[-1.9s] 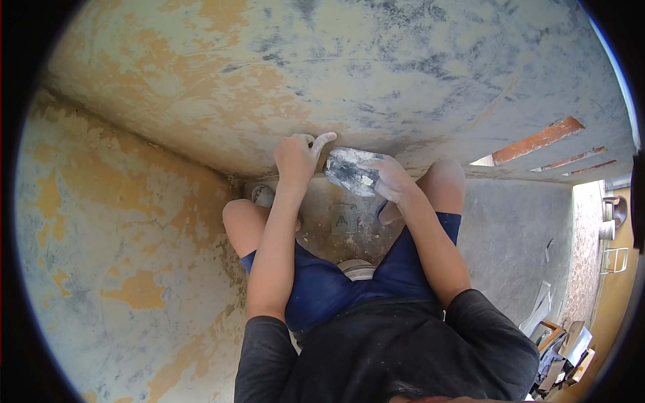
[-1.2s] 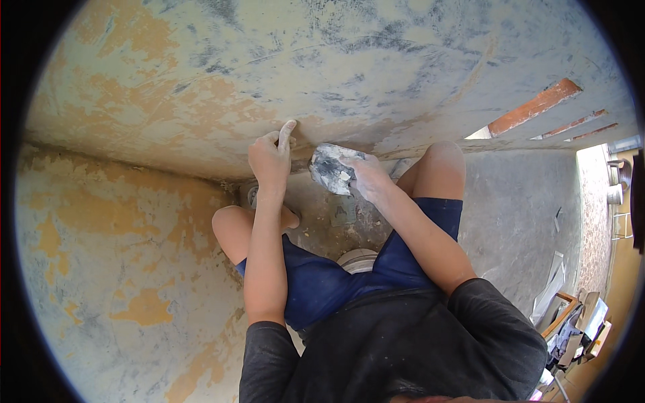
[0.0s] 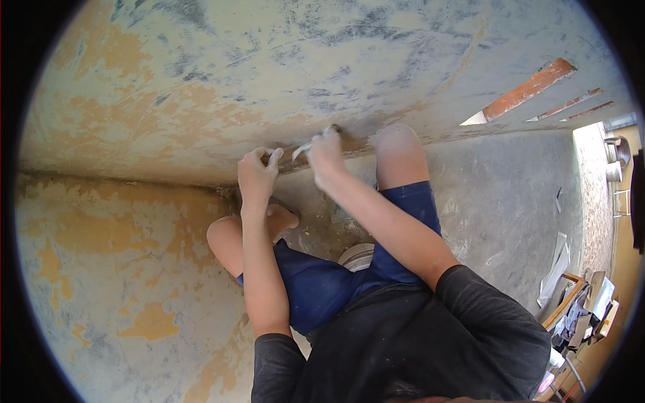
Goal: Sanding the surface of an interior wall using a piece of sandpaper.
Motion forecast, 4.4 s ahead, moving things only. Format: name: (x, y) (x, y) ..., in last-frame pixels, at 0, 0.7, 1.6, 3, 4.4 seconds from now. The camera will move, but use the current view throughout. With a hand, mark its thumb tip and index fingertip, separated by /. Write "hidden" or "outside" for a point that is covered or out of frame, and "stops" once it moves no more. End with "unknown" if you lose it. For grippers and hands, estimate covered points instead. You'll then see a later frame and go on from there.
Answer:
worn gray sandpaper sheet: (305, 149) (307, 148) (307, 153) (312, 160) (323, 158)
left hand: (278, 149)/(272, 155) (257, 143)/(254, 157) (256, 146)/(254, 158) (264, 147)/(261, 155) (308, 139)/(292, 150)
right hand: (315, 141)/(314, 132) (312, 136)/(324, 128) (319, 142)/(324, 129) (325, 142)/(342, 125) (332, 151)/(329, 146)

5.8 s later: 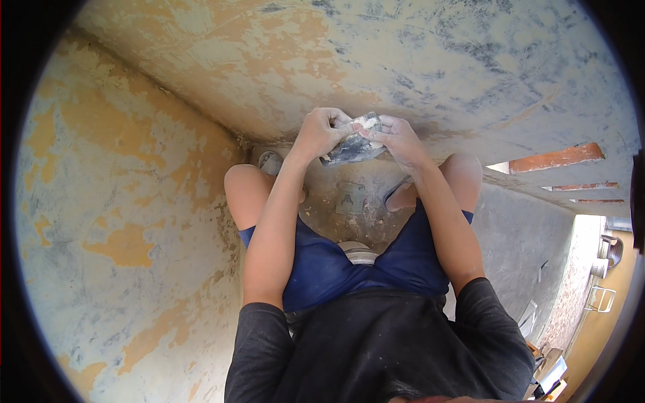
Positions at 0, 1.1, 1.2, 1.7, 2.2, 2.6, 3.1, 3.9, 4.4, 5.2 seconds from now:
worn gray sandpaper sheet: (355, 143) (366, 156) (368, 146) (373, 130) (384, 126) (385, 131) (378, 133) (400, 131) (397, 127) (397, 126)
left hand: (358, 129)/(349, 129) (357, 129)/(343, 122) (368, 143)/(355, 130) (364, 146)/(363, 122) (366, 135)/(375, 119) (364, 135)/(369, 127) (364, 122)/(361, 118) (388, 110)/(375, 120) (381, 105)/(368, 118) (380, 104)/(367, 119)
right hand: (363, 132)/(360, 125) (380, 143)/(372, 137) (381, 137)/(373, 132) (384, 128)/(381, 124) (386, 130)/(396, 129) (385, 139)/(409, 122) (392, 129)/(395, 123) (411, 121)/(417, 125) stops

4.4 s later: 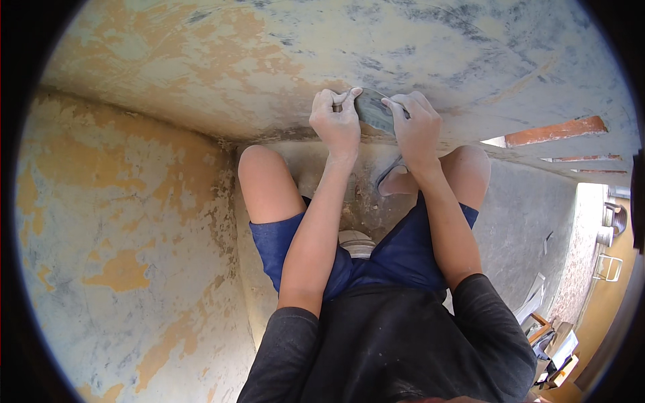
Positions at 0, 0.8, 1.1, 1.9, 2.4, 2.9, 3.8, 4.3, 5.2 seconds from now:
worn gray sandpaper sheet: (374, 111) (373, 111) (381, 114) (381, 118) (374, 111) (380, 115) (389, 116) (388, 117) (384, 118)
left hand: (354, 89)/(341, 106) (353, 88)/(340, 107) (360, 90)/(347, 108) (359, 90)/(347, 109) (353, 92)/(340, 107) (357, 91)/(346, 110) (366, 94)/(354, 113) (365, 92)/(354, 110) (361, 89)/(349, 108)

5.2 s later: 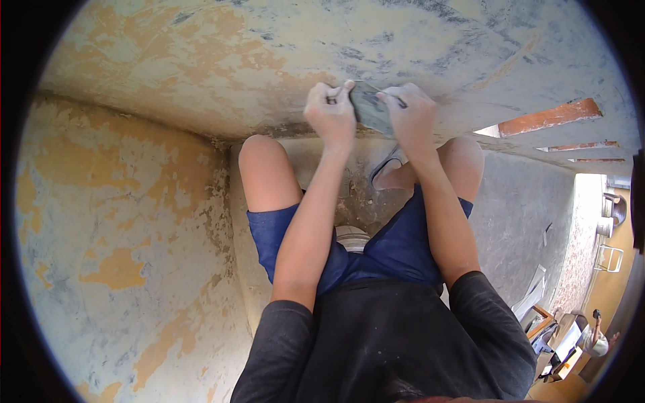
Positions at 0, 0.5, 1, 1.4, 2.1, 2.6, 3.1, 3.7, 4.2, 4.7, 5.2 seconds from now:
worn gray sandpaper sheet: (370, 108) (359, 106) (366, 107) (371, 109) (390, 111) (372, 106) (376, 105) (386, 101) (368, 102) (332, 126) (382, 99)
left hand: (346, 81)/(335, 100) (337, 84)/(325, 101) (343, 85)/(331, 102) (349, 86)/(338, 105) (368, 88)/(356, 103) (353, 85)/(342, 104) (352, 84)/(344, 104) (366, 85)/(353, 101) (345, 91)/(336, 88) (321, 106)/(319, 103) (253, 67)/(238, 70)
right hand: (383, 92)/(385, 90) (378, 96)/(377, 93) (384, 95)/(384, 94) (391, 98)/(389, 96) (405, 98)/(406, 97) (389, 97)/(392, 94) (397, 97)/(398, 97) (403, 96)/(406, 95) (339, 136)/(359, 96) (327, 137)/(316, 114) (378, 108)/(364, 80)

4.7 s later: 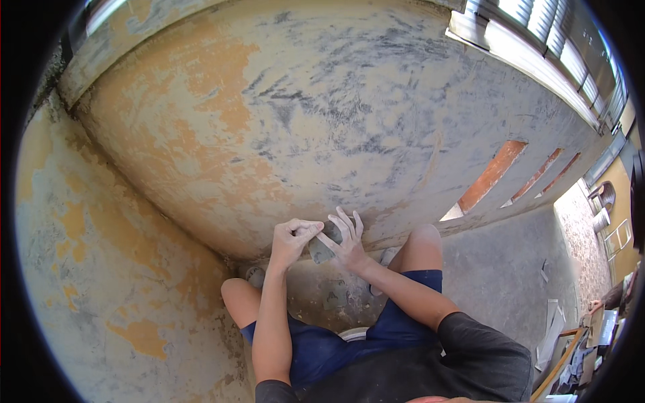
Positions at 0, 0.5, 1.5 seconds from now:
worn gray sandpaper sheet: (329, 240) (360, 215) (341, 196)
left hand: (320, 225)/(318, 224) (274, 199)/(263, 200) (270, 195)/(223, 208)
right hand: (325, 250)/(317, 232) (359, 222)/(346, 204) (335, 206)/(319, 195)

